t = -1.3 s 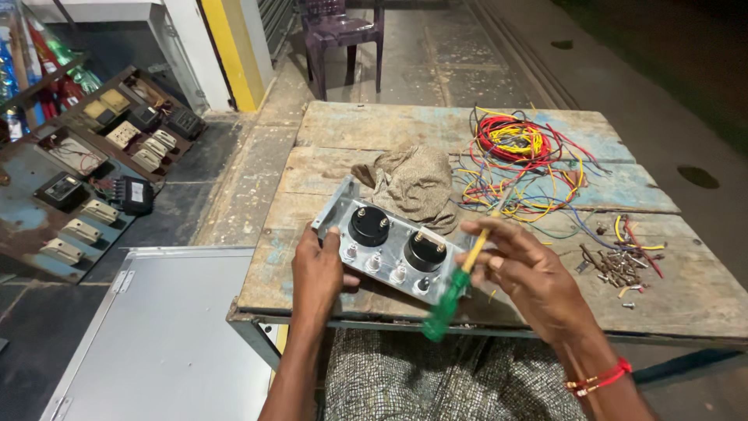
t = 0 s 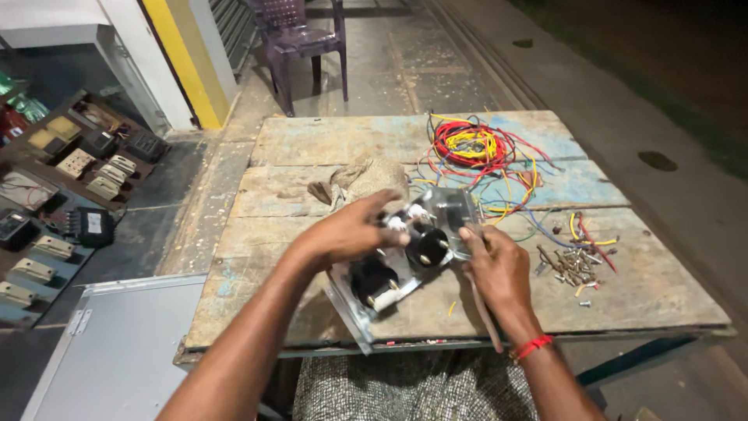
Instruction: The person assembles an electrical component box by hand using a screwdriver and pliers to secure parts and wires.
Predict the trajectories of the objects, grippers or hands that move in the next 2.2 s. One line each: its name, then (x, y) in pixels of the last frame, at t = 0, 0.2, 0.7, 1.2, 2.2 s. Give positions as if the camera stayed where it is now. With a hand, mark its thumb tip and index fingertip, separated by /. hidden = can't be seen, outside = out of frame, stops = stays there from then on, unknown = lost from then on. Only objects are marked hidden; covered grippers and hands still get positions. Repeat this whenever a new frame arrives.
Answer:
metal panel with two black round meters: (401, 260) (394, 268) (400, 271) (386, 261) (401, 262)
screwdriver with green handle and yellow shaft: hidden hidden (510, 291) (485, 289) (445, 324)
left hand: (406, 243)/(401, 196) (376, 268)/(387, 218) (367, 259)/(381, 224) (351, 259)/(363, 224) (378, 270)/(362, 246)
right hand: (464, 235)/(466, 245) (454, 240)/(456, 250) (493, 255)/(489, 222) (502, 228)/(485, 225) (466, 361)/(464, 318)

